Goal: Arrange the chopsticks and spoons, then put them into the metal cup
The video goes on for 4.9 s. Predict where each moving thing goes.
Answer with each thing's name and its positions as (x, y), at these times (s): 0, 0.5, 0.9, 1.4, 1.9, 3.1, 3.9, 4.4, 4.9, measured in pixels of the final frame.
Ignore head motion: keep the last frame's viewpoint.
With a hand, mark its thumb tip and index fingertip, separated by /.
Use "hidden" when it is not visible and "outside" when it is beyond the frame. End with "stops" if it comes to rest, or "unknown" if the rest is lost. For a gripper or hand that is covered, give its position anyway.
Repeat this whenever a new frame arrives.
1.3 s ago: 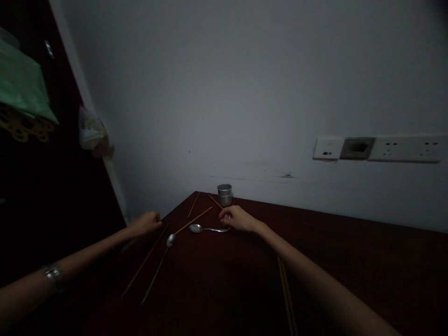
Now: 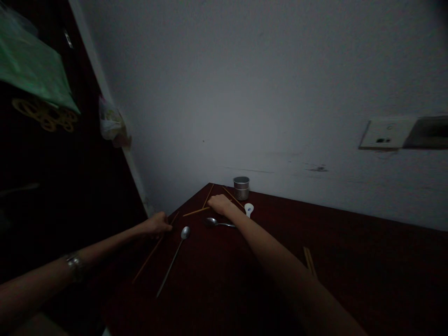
reddish wooden chopstick: (156, 246) (183, 211) (249, 224) (339, 249) (374, 279) (375, 290) (369, 284) (368, 310) (359, 324)
light wooden chopstick: (203, 209) (215, 191) (276, 241) (361, 278) (397, 297) (370, 289) (367, 282) (369, 308) (358, 321)
left hand: (172, 228)/(166, 232) (192, 192)/(189, 199) (250, 196)/(251, 202) (326, 211)/(329, 213) (359, 233)/(358, 235) (364, 242)/(357, 248) (364, 244)/(353, 249) (369, 272)/(355, 274) (317, 236)/(313, 242)
right hand: (213, 204)/(212, 206) (231, 188)/(229, 186) (286, 220)/(270, 215) (373, 257)/(350, 245) (409, 275)/(379, 258) (396, 245)/(381, 233) (355, 262)/(352, 268) (349, 278)/(363, 296) (343, 297)/(358, 308)

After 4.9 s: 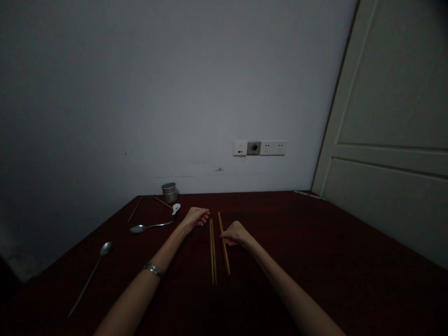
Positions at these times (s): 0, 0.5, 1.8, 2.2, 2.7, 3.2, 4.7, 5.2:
reddish wooden chopstick: (223, 244) (227, 248) (225, 254) (225, 249) stops
light wooden chopstick: (225, 244) (228, 248) (226, 254) (226, 249) stops
left hand: (210, 210)/(209, 215) (209, 211)/(206, 215) (211, 215)/(210, 220) (207, 206)/(207, 211) (161, 185)/(162, 185) (136, 204)/(131, 209) (141, 210)/(137, 208) unknown
right hand: (221, 237)/(224, 238) (224, 243)/(226, 244) (218, 249)/(226, 249) (217, 231)/(227, 237) (194, 202)/(196, 205) (171, 199)/(170, 199) (155, 206)/(155, 206) unknown

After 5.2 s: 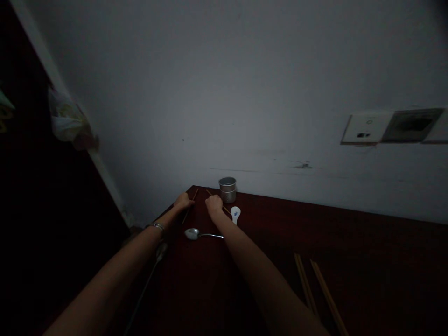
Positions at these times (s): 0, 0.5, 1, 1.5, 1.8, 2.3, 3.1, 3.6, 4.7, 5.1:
wooden chopstick: (190, 198) (189, 191) (231, 177) (294, 184) (320, 212) (339, 241) (338, 265) (341, 271) outside outside
wooden chopstick: (214, 195) (209, 187) (242, 175) (304, 189) (332, 221) (349, 247) (342, 263) (347, 273) outside outside

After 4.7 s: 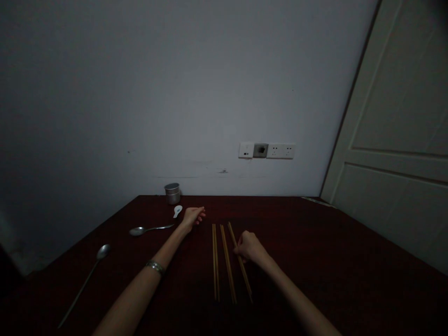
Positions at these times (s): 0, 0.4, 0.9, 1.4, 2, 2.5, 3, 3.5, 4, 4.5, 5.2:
long-handled metal spoon: (86, 282) (86, 282) (86, 282) (86, 282) (86, 282) (86, 282) (86, 282) (86, 282) (85, 283) (83, 283) (181, 217)
left hand: (204, 207)/(204, 212) (204, 209)/(204, 213) (204, 210)/(204, 214) (206, 211)/(206, 216) (206, 211)/(207, 216) (199, 196)/(201, 197) (129, 235)/(128, 239) (98, 262)/(86, 272) (97, 268)/(89, 274) (97, 268)/(90, 274) (186, 206)/(185, 210)
right hand: (237, 252)/(239, 253) (236, 253)/(240, 252) (234, 253)/(240, 252) (232, 253)/(238, 254) (234, 236)/(241, 247) (241, 225)/(242, 224) (245, 227)/(243, 223) (245, 228)/(244, 222) (245, 228)/(244, 222) (246, 228)/(244, 223) (239, 211)/(236, 208)

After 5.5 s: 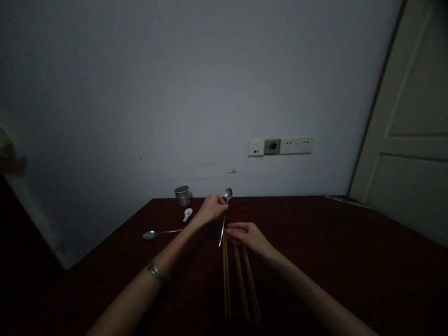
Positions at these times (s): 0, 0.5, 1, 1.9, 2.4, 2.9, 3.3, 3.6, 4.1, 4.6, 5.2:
long-handled metal spoon: (225, 217) (231, 216) (241, 212) (250, 226) (255, 241) (257, 254) stops
left hand: (227, 206)/(226, 211) (231, 202)/(230, 207) (233, 200)/(234, 198) (257, 220)/(258, 226) (248, 215)/(249, 220) (215, 207)/(217, 211) (211, 212)/(213, 214) (211, 213)/(213, 214) (211, 217)/(214, 215) (212, 218)/(215, 217) (214, 225)/(218, 225)
right hand: (227, 230)/(226, 228) (229, 231)/(229, 232) (256, 210)/(254, 214) (256, 204)/(255, 208) (253, 212)/(253, 215) (250, 226)/(252, 231) (248, 234)/(252, 237) (248, 235)/(252, 237) (248, 237)/(252, 237) (268, 225)/(267, 225) (271, 230)/(269, 224)

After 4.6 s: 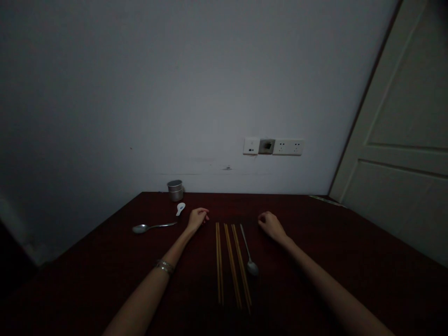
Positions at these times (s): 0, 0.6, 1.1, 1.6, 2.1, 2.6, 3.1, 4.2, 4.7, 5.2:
shorter metal spoon: (154, 226) (154, 226) (154, 226) (160, 227) (159, 227) (158, 216) (175, 194) (218, 193) (252, 218) (258, 225)
left hand: (205, 213)/(209, 212) (207, 220)/(211, 220) (169, 230)/(171, 226) (159, 229)/(160, 230) (160, 227)/(158, 230) (156, 218)/(156, 221) (178, 191)/(178, 191) (221, 190)/(219, 190) (256, 214)/(253, 213) (261, 219)/(258, 218)
right hand: (259, 220)/(258, 220) (262, 224)/(259, 220) (261, 225)/(259, 220) (261, 225)/(259, 221) (261, 225)/(259, 220) (261, 225)/(259, 220) (262, 225)/(259, 221) (263, 215)/(258, 212) (265, 195)/(259, 193) (263, 198)/(261, 198)

